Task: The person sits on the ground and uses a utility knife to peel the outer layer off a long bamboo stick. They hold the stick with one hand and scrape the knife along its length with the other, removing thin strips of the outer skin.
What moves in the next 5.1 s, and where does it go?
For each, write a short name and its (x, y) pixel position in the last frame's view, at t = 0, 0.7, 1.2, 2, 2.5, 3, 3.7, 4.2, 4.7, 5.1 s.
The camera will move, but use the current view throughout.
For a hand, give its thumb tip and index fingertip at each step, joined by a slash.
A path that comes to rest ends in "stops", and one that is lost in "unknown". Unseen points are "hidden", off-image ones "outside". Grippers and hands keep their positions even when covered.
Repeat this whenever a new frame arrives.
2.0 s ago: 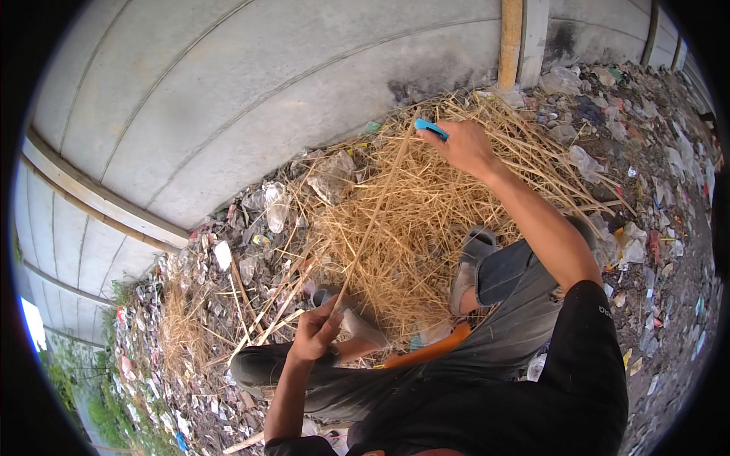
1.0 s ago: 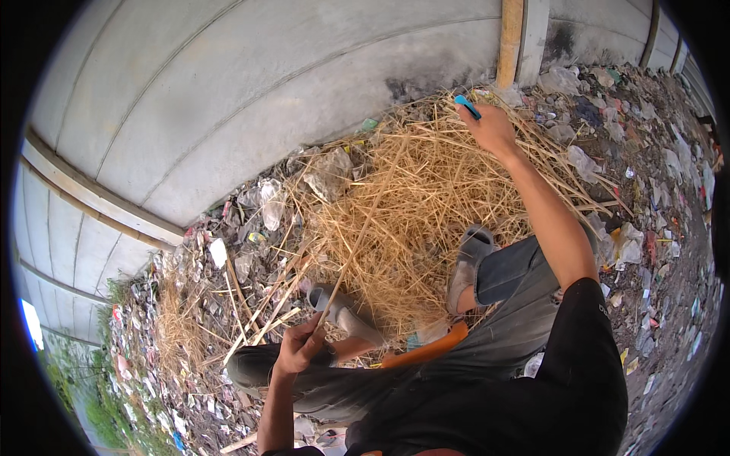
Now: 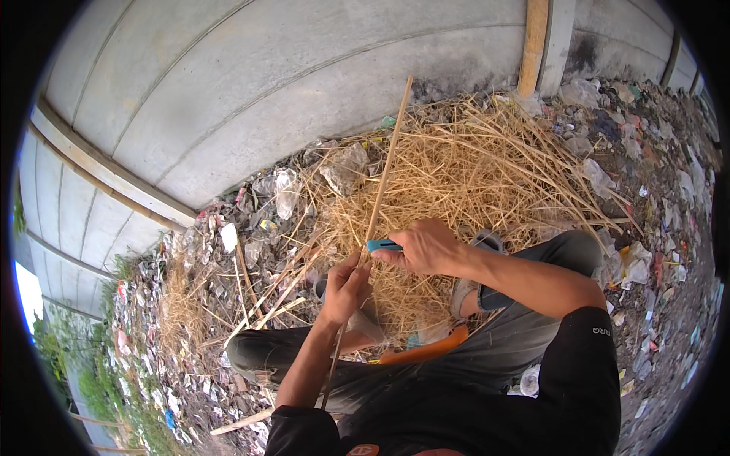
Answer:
long thin bamboo stick: (371, 234) (379, 246) (385, 257) (369, 249) (383, 266) (381, 278) (385, 282) (391, 272) (397, 265) (402, 265)
blue utility knife: (384, 245) (416, 174) (435, 150) (436, 173) (429, 177) (431, 189) (433, 184) (450, 158) (483, 133) (546, 109)
left hand: (365, 264)/(363, 272) (374, 281)/(382, 267) (373, 309)/(382, 295) (351, 316)/(357, 296) (352, 334)/(360, 315) (344, 345)/(355, 330) (349, 345)/(364, 336) (351, 347)/(363, 338) (357, 348)/(366, 332) (354, 339)/(363, 319)
right hand: (378, 257)/(407, 252) (407, 182)/(433, 183) (427, 157)/(457, 164) (428, 188)/(450, 180) (435, 180)/(432, 176) (433, 202)/(432, 190) (425, 200)/(435, 194) (430, 168)/(435, 172) (467, 112)/(465, 123) (540, 79)/(531, 89)

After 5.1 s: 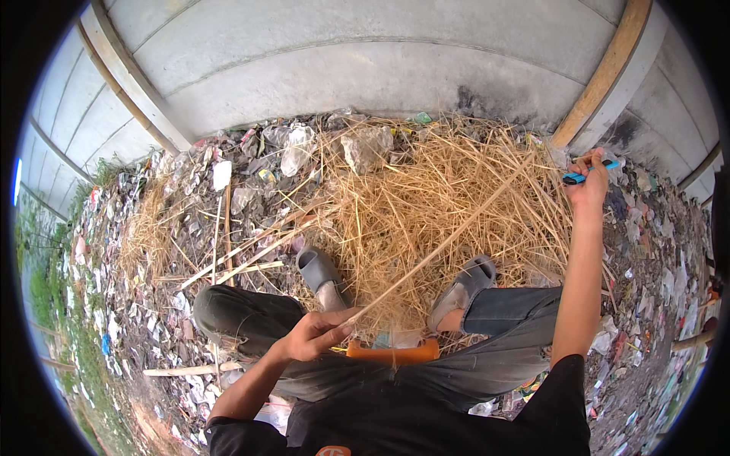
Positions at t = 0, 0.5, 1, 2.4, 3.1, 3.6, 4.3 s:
long thin bamboo stick: (417, 267) (361, 225) (399, 226) (402, 234) (413, 237) (426, 268) (403, 272)
blue utility knife: (590, 172) (460, 195) (421, 244) (412, 250) (452, 198) (510, 167) (529, 137)
left hand: (346, 329)/(359, 310) (345, 270)/(362, 258) (388, 254)/(394, 248) (398, 260)/(397, 253) (406, 264)/(405, 255) (396, 320)/(396, 312) (369, 331)/(380, 317)
right hand: (596, 145)/(585, 149) (448, 199)/(466, 217) (408, 248)/(429, 261) (402, 253)/(424, 264) (439, 203)/(463, 217) (500, 166)/(518, 190) (509, 136)/(511, 140)

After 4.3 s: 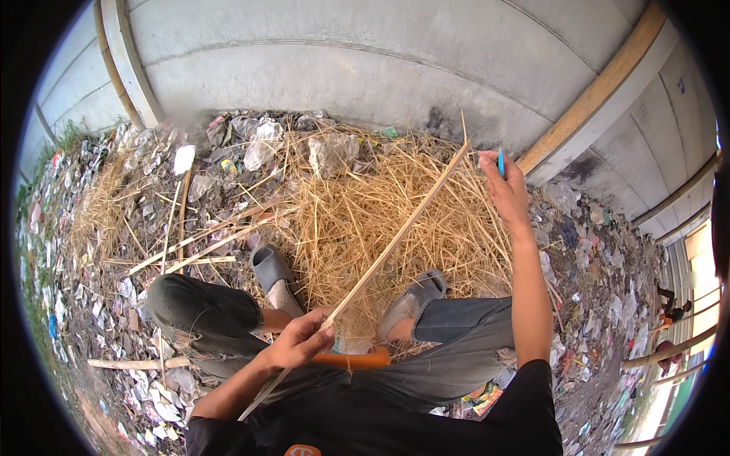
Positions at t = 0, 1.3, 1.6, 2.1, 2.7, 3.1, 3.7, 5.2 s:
long thin bamboo stick: (367, 276) (375, 266) (381, 274) (349, 297) (342, 295) (340, 294) (339, 297) (328, 278)
blue utility knife: (501, 163) (508, 201) (487, 206) (414, 246) (397, 242) (416, 225) (465, 206) (383, 254)
left hand: (330, 333)/(341, 319) (327, 309)/(350, 305) (329, 323)/(353, 320) (350, 303)/(364, 302) (350, 301)/(359, 290) (346, 299)/(349, 302) (340, 305)/(354, 297) (331, 274)/(343, 265)
right hand: (484, 159)/(483, 163) (494, 191)/(495, 195) (472, 186)/(468, 196) (393, 247)/(403, 261) (398, 236)/(416, 247) (403, 230)/(424, 239) (456, 200)/(462, 217) (375, 254)/(390, 271)

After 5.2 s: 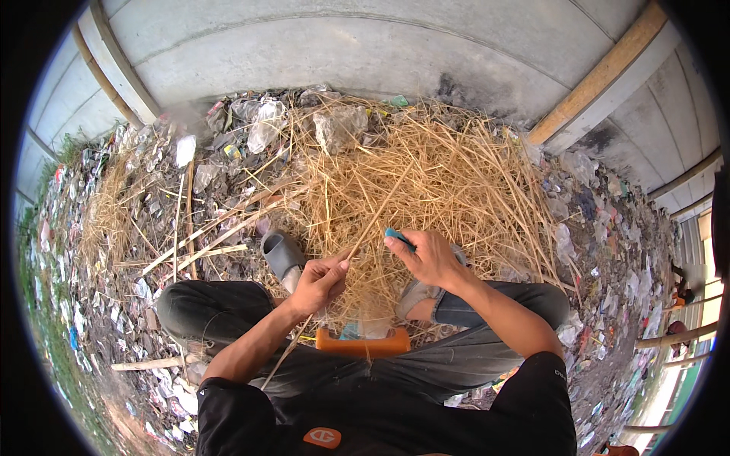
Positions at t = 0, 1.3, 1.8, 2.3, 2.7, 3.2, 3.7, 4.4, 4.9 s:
long thin bamboo stick: (342, 267) (343, 276) (340, 278) (350, 282) (396, 268) (379, 247) (387, 257) (382, 253) (381, 249)
blue utility knife: (399, 238) (386, 249) (484, 173) (432, 215) (503, 182) (472, 173) (484, 169) (427, 213) (446, 193)
left hand: (345, 263)/(358, 252) (341, 275)/(360, 270) (337, 273)/(359, 275) (348, 283)/(371, 281) (358, 306)/(377, 301) (346, 284)/(340, 300) (352, 291)/(356, 305) (350, 287)/(346, 303) (347, 287)/(342, 302)
right hand: (390, 240)/(408, 256) (379, 252)/(402, 260) (477, 173)/(477, 196) (410, 203)/(425, 218) (495, 157)/(489, 165) (469, 176)/(464, 179) (479, 166)/(482, 184) (425, 213)/(437, 232) (443, 191)/(450, 210)

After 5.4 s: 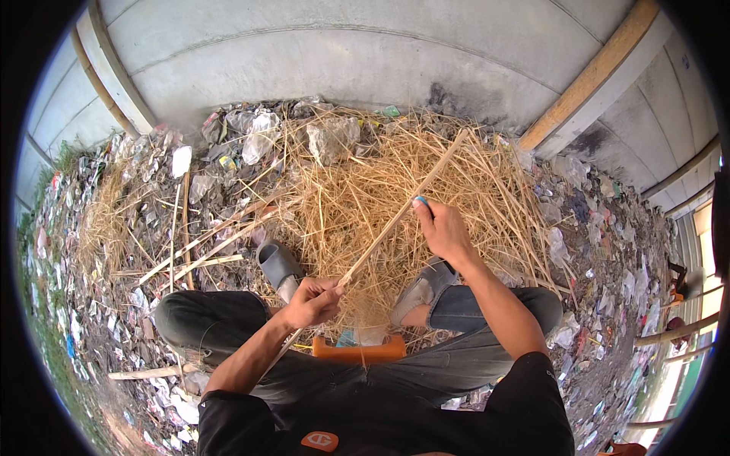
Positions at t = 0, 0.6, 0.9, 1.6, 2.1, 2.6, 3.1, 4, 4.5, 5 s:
blue utility knife: (422, 202) (406, 227) (445, 187) (439, 191) (390, 234) (385, 243) (366, 272) (397, 229) (412, 203) (393, 222)
left hand: (341, 289)/(334, 305) (347, 289)/(340, 303) (346, 291)/(333, 306) (344, 292)/(336, 308) (346, 281)/(335, 298) (347, 283)/(340, 298) (353, 287)/(348, 303) (346, 291)/(350, 282) stops
right hand: (420, 202)/(427, 222) (408, 225)/(416, 240) (431, 195)/(437, 214) (425, 200)/(431, 222) (386, 239)/(394, 252) (380, 247)/(391, 259) (365, 274)/(382, 289) (397, 225)/(409, 241) (409, 207)/(418, 228) (396, 218)/(404, 242)

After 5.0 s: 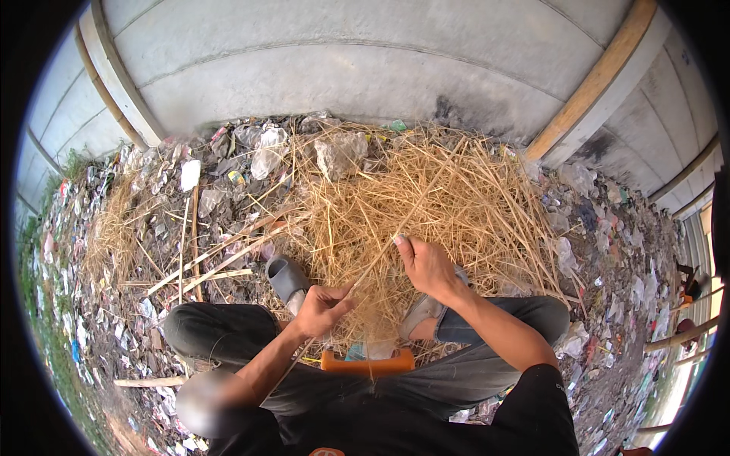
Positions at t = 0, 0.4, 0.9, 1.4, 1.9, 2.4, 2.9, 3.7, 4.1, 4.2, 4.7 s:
long thin bamboo stick: (373, 263) (373, 269) (375, 283) (366, 270) (370, 271) (373, 263) (368, 269) (375, 281) (381, 299) (381, 299) (366, 262)
blue utility knife: (399, 238) (396, 253) (411, 246) (388, 274) (395, 251) (390, 252) (377, 273) (386, 280) (390, 304) (392, 305) (396, 266)
left hand: (353, 303)/(358, 293) (351, 309)/(357, 297) (358, 314)/(360, 300) (353, 301)/(353, 288) (353, 301)/(348, 311) (354, 301)/(358, 291) (356, 304)/(358, 290) (365, 311)/(363, 293) (372, 321)/(377, 307) (373, 321)/(377, 305) (351, 295)/(341, 311)
right hand: (403, 234)/(411, 258) (398, 246)/(414, 273) (398, 251)/(417, 260) (379, 282)/(395, 287) (396, 247)/(410, 265) (384, 258)/(400, 275) (372, 278)/(392, 291) (374, 287)/(386, 288) (386, 316)/(397, 313) (389, 320)/(401, 315) (385, 276)/(396, 267)

